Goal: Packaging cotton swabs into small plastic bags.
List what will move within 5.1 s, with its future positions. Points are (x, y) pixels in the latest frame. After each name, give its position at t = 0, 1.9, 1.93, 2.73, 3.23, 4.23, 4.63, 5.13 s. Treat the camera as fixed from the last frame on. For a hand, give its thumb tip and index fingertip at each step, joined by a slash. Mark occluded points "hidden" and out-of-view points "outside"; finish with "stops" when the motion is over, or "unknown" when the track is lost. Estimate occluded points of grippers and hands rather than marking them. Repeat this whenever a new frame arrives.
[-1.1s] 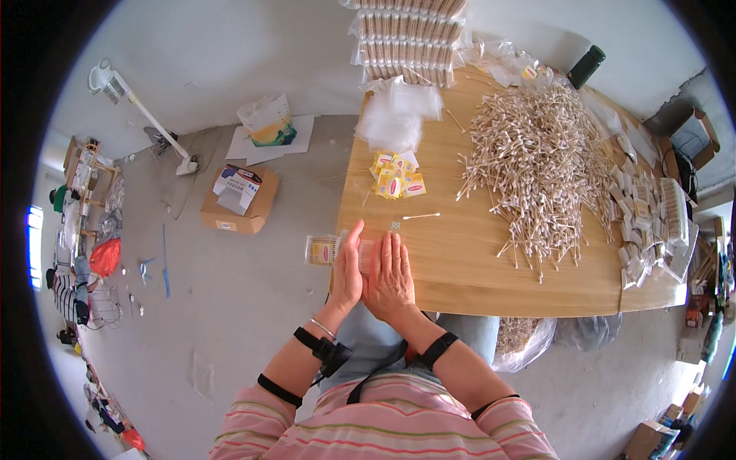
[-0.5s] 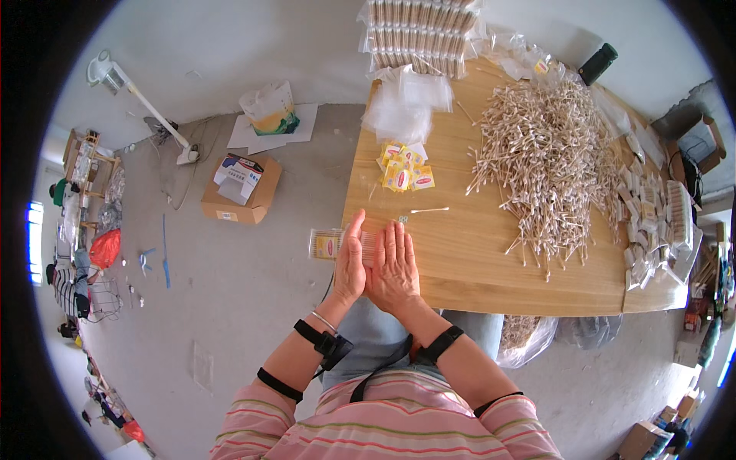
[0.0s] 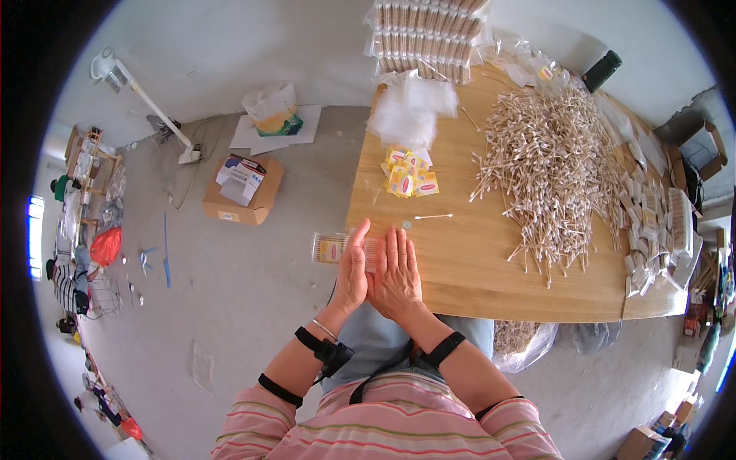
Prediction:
bunch of wooden cotton swabs: (373, 254) (354, 254) (354, 254) (346, 251) (339, 248) (336, 247) stops
left hand: (355, 248)/(365, 223) (313, 236)/(326, 218) (314, 236)/(327, 217) (319, 236)/(322, 220) (330, 249)/(339, 254) (341, 250)/(349, 245) (340, 252)/(349, 255) (341, 247)/(349, 244)
right hand: (367, 270)/(385, 235) (362, 246)/(378, 211) (362, 246)/(377, 211) (342, 245)/(351, 215) (346, 245)/(344, 220) (335, 243)/(338, 228) stops

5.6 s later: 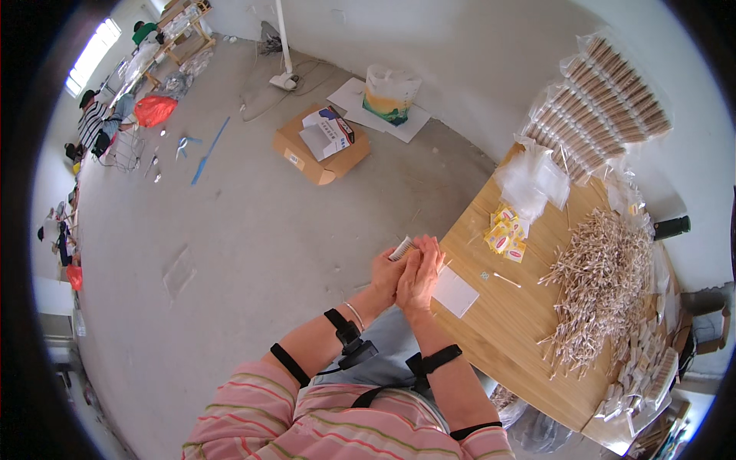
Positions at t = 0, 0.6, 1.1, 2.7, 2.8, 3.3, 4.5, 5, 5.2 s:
small clear plastic bag with yellow label: (404, 252) (407, 256) (409, 257) (425, 262) (433, 265) hidden (485, 342) (484, 338) (479, 334)
bunch of wooden cotton swabs: (406, 254) (408, 259) (409, 258) (429, 264) (437, 266) hidden (485, 342) (483, 339) (479, 334)
left hand: (417, 251)/(416, 251) (407, 268)/(408, 265) (408, 238)/(414, 244) (427, 246)/(425, 249) (434, 251)/(432, 253) (480, 366)/(490, 349) (492, 361)/(495, 353) (484, 353)/(486, 337) (483, 352)/(492, 342)
right hand: (416, 253)/(424, 238) (419, 253)/(427, 239) (419, 254)/(429, 238) (465, 256)/(441, 242) (472, 259)/(445, 249) (485, 323)/(497, 319) (498, 351)/(506, 349) (501, 357)/(511, 355) (508, 358)/(517, 348)

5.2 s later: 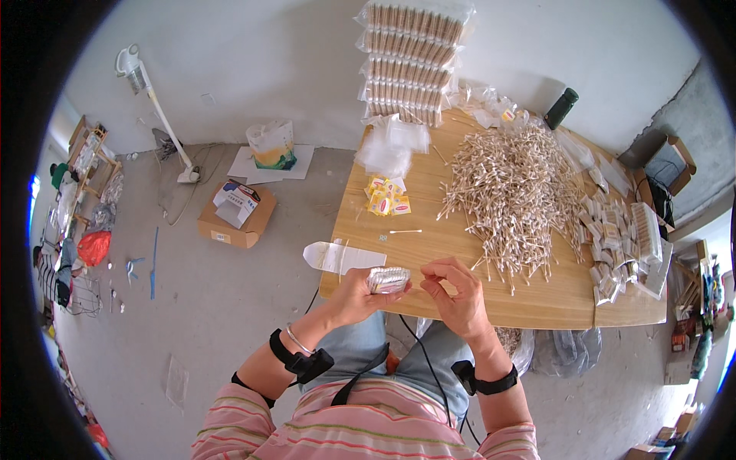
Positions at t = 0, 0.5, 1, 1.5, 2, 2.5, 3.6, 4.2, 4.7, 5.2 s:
small clear plastic bag with yellow label: (389, 281) (388, 286) (386, 287) (389, 289) (393, 291) (398, 295) (408, 287) (410, 289) (412, 288) (413, 283)
bunch of wooden cotton swabs: (389, 281) (388, 286) (386, 288) (388, 290) (391, 292) (395, 296) (405, 288) hidden hidden hidden
left hand: (401, 294)/(406, 282) (403, 305)/(408, 288) (401, 303)/(407, 285) (401, 299)/(405, 286) (402, 301)/(407, 281) (395, 306)/(406, 284) (415, 301)/(418, 282) (409, 285)/(402, 279) (401, 287)/(403, 282) (398, 291)/(406, 282)
right hand: (423, 286)/(424, 273) (416, 291)/(413, 285) (415, 293)/(414, 273) (421, 301)/(411, 291) (419, 304)/(412, 295) (417, 305)/(419, 302) (418, 286)/(416, 279) (415, 285)/(416, 285) (420, 286)/(421, 282) (428, 291)/(423, 280)

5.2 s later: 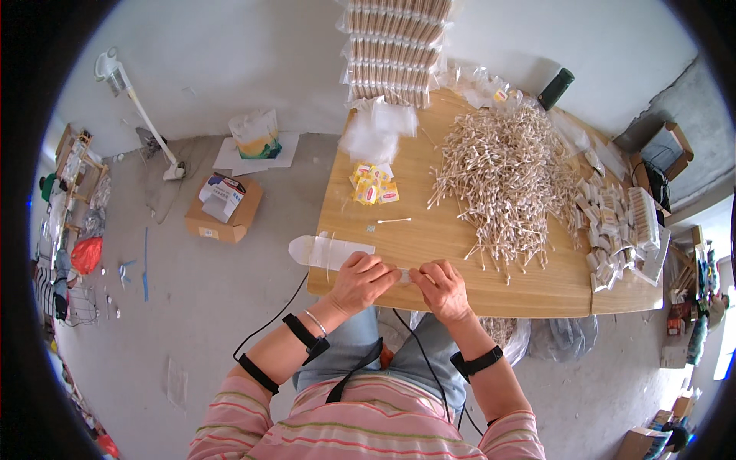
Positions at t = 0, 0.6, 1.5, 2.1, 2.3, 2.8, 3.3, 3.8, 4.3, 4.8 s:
left hand: (389, 284)/(397, 275) (389, 281)/(395, 275) (394, 285)/(402, 277) (404, 271)/(405, 259) (403, 266)/(403, 262) (397, 276)/(397, 275) (402, 281)/(401, 271) (392, 286)/(402, 275) (397, 280)/(400, 267) (402, 271)/(398, 267)
right hand: (419, 283)/(414, 273) (420, 280)/(417, 268) (417, 284)/(411, 270) (416, 268)/(417, 256) (413, 270)/(415, 264) (416, 279)/(416, 278) (418, 280)/(418, 274) (418, 288)/(412, 275) (417, 282)/(414, 271) (410, 275)/(412, 272)

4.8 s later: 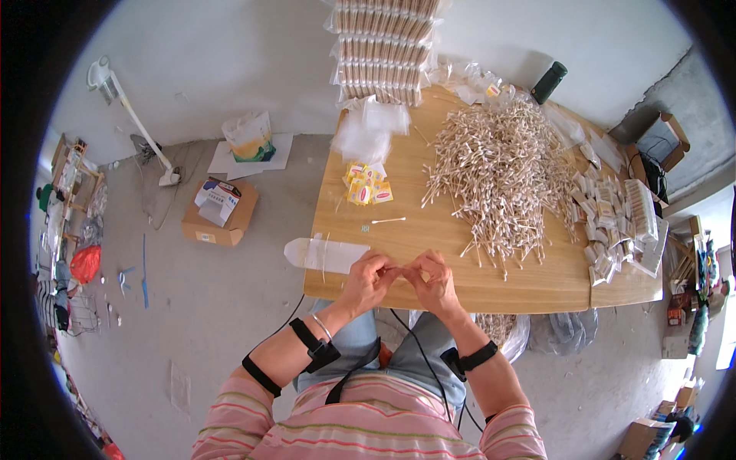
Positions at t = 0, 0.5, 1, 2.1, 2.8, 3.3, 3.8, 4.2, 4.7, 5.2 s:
small clear plastic bag with yellow label: (400, 275) (403, 270) (403, 271) (401, 269) (402, 271) (400, 269) (399, 275) (391, 283) (397, 290) (403, 291)
bunch of wooden cotton swabs: hidden hidden hidden hidden hidden hidden (399, 277) (391, 287) (396, 293) (403, 295)
left hand: (398, 270)/(394, 266) (398, 267)/(398, 269) (389, 277)/(400, 267) (386, 278)/(401, 265) (398, 268)/(396, 261) (396, 262)/(394, 259) (392, 267)/(391, 261) (382, 275)/(380, 272) (389, 284)/(386, 281) (394, 277)/(393, 274)
right hand: (407, 273)/(409, 270) (410, 269)/(410, 267) (421, 278)/(410, 265) (416, 279)/(409, 263) (410, 267)/(411, 262) (408, 266)/(412, 262) (404, 269)/(405, 262) (400, 277)/(402, 274) (404, 286)/(411, 281) (407, 281)/(411, 278)

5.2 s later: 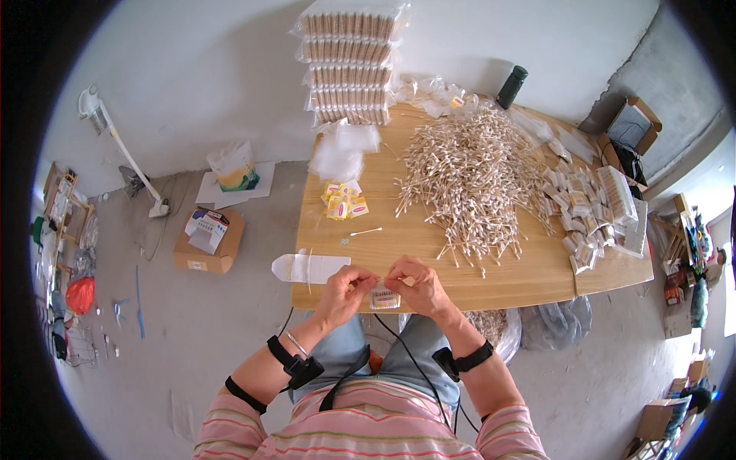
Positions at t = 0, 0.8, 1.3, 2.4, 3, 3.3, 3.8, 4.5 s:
small clear plastic bag with yellow label: (384, 296) (386, 289) (387, 288) (386, 284) (386, 282) (386, 282) (387, 278) (390, 296)
right hand: (387, 286)/(390, 282) (392, 286)/(395, 283) (400, 290)/(395, 282) (393, 286)/(390, 274) (393, 284)/(393, 281) (400, 286)/(392, 277) (401, 292)/(391, 278) (395, 281)/(394, 279)

